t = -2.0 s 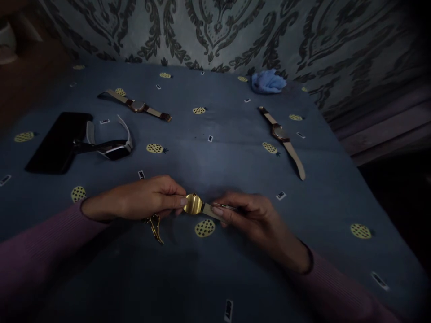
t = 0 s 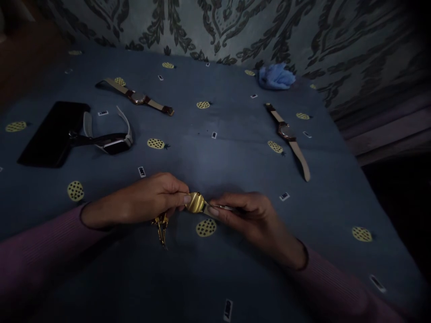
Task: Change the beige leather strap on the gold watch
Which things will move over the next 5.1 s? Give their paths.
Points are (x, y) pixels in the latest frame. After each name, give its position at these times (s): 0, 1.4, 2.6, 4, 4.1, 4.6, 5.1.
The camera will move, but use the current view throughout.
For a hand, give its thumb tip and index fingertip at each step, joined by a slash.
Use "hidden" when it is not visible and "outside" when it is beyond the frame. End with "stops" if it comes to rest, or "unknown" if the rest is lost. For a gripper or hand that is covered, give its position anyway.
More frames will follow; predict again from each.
beige leather strap: (211, 212) (213, 211) (214, 212) (219, 221) stops
left hand: (194, 198)/(177, 215) (195, 198)/(178, 214) (196, 203)/(180, 217) (199, 209)/(175, 222) (199, 209)/(175, 222) (197, 206)/(176, 221) (202, 211)/(175, 222)

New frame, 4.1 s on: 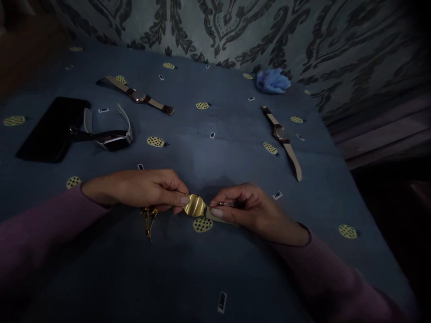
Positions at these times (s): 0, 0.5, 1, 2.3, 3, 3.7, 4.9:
left hand: (197, 204)/(173, 216) (194, 202)/(174, 216) (199, 206)/(173, 216) (190, 205)/(169, 216) (189, 209)/(167, 218) (192, 205)/(170, 215) (193, 206)/(172, 215)

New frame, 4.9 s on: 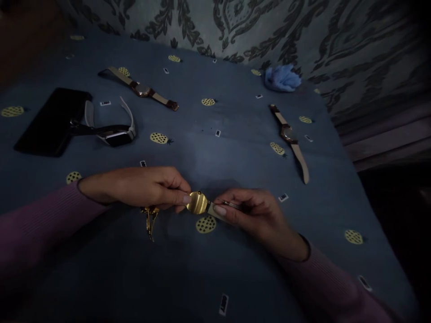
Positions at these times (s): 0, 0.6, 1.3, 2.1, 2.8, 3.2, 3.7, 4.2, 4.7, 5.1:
gold watch: (197, 203) (195, 202) (193, 202) (192, 203) (197, 212) (193, 203) (190, 202) stops
beige leather strap: (215, 212) (210, 213) (206, 213) stops
thin metal spring bar tool: (228, 204) (223, 207) (218, 208) (219, 210) (217, 209) (218, 210) (219, 211) (219, 214) (220, 211) (218, 210)
left hand: (198, 206)/(176, 215) (194, 201)/(176, 212) (190, 197)/(174, 212) (164, 200)/(179, 190) (191, 205)/(202, 208) (184, 171)/(188, 174) (171, 201)/(192, 189) (186, 203)/(192, 200) (189, 207)/(191, 198) (189, 207)/(191, 199)
right hand: (212, 208)/(211, 214) (208, 209)/(206, 219) (204, 209)/(217, 215) (204, 208)/(219, 217) (205, 210)/(216, 216) (203, 210)/(216, 218) (205, 211)/(217, 222) (208, 214)/(208, 216) stops

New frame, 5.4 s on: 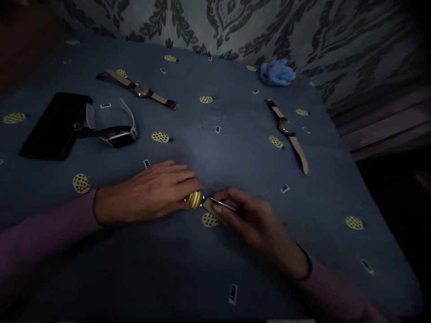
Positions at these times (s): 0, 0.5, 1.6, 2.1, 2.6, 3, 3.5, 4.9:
left hand: (193, 203)/(195, 195) (195, 202)/(195, 196) (197, 209)/(201, 214) (200, 209)/(193, 218) (198, 209)/(200, 211) (199, 211)/(199, 212) (195, 200)/(199, 201) (195, 201)/(195, 196)
right hand: (212, 206)/(211, 208) (213, 207)/(211, 209) (211, 209)/(209, 220) (211, 209)/(211, 222) (218, 205)/(209, 211) (213, 210)/(220, 220) (215, 206)/(223, 220) (217, 203)/(220, 210)

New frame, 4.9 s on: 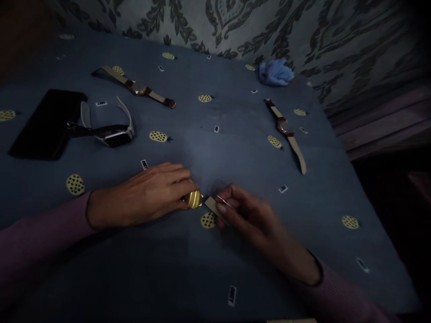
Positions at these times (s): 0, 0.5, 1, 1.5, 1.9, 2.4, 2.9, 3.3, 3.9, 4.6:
beige leather strap: (212, 205) (211, 207) (210, 207) (209, 208) (210, 209) (209, 210) (210, 210) (209, 209) (207, 212) (223, 213)
thin metal spring bar tool: (225, 202) (223, 203) (222, 204) (222, 205) (222, 205) (222, 207) (223, 208) (223, 209) (218, 210) (234, 203)
left hand: (194, 202)/(194, 197) (194, 201)/(194, 196) (191, 200)/(196, 196) (192, 199)/(197, 197) (190, 199)/(197, 197) (189, 197)/(197, 199) (196, 212)/(206, 212) (196, 211)/(203, 211) (198, 221)/(201, 218) (189, 194)/(172, 182)
right hand: (217, 204)/(219, 211) (216, 204)/(219, 214) (215, 205)/(221, 217) (215, 207)/(220, 219) (215, 207)/(219, 220) (215, 209)/(220, 224) (216, 211)/(223, 225) (214, 212)/(226, 226) (212, 212)/(214, 224) (222, 206)/(222, 211)

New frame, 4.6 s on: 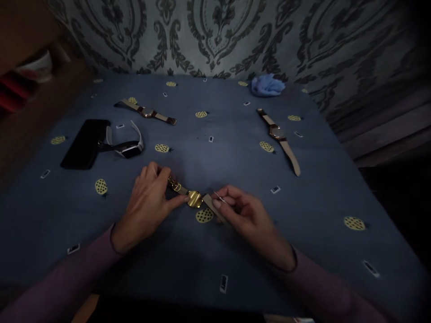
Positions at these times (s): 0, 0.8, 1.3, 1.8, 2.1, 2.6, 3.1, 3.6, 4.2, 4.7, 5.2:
gold watch: (194, 199) (191, 192) (196, 189) (197, 176) (183, 168) (190, 181) (187, 183) stops
beige leather strap: (211, 206) (202, 193) (208, 195) (220, 196) (216, 199) (205, 202) (202, 202) stops
thin metal spring bar tool: (220, 198) (209, 181) (216, 182) (232, 189) (228, 190) (216, 196) (213, 198) stops
left hand: (188, 194)/(173, 184) (189, 195)/(184, 188) (200, 197)/(194, 198) (204, 180)/(195, 175) (191, 173)/(185, 168) (195, 174)/(197, 176) (196, 179)/(196, 180) stops
right hand: (209, 200)/(212, 206) (198, 183)/(201, 187) (206, 182)/(206, 186) (222, 187)/(218, 194) (219, 188)/(215, 197) (207, 196)/(206, 205) (201, 197)/(203, 203) stops

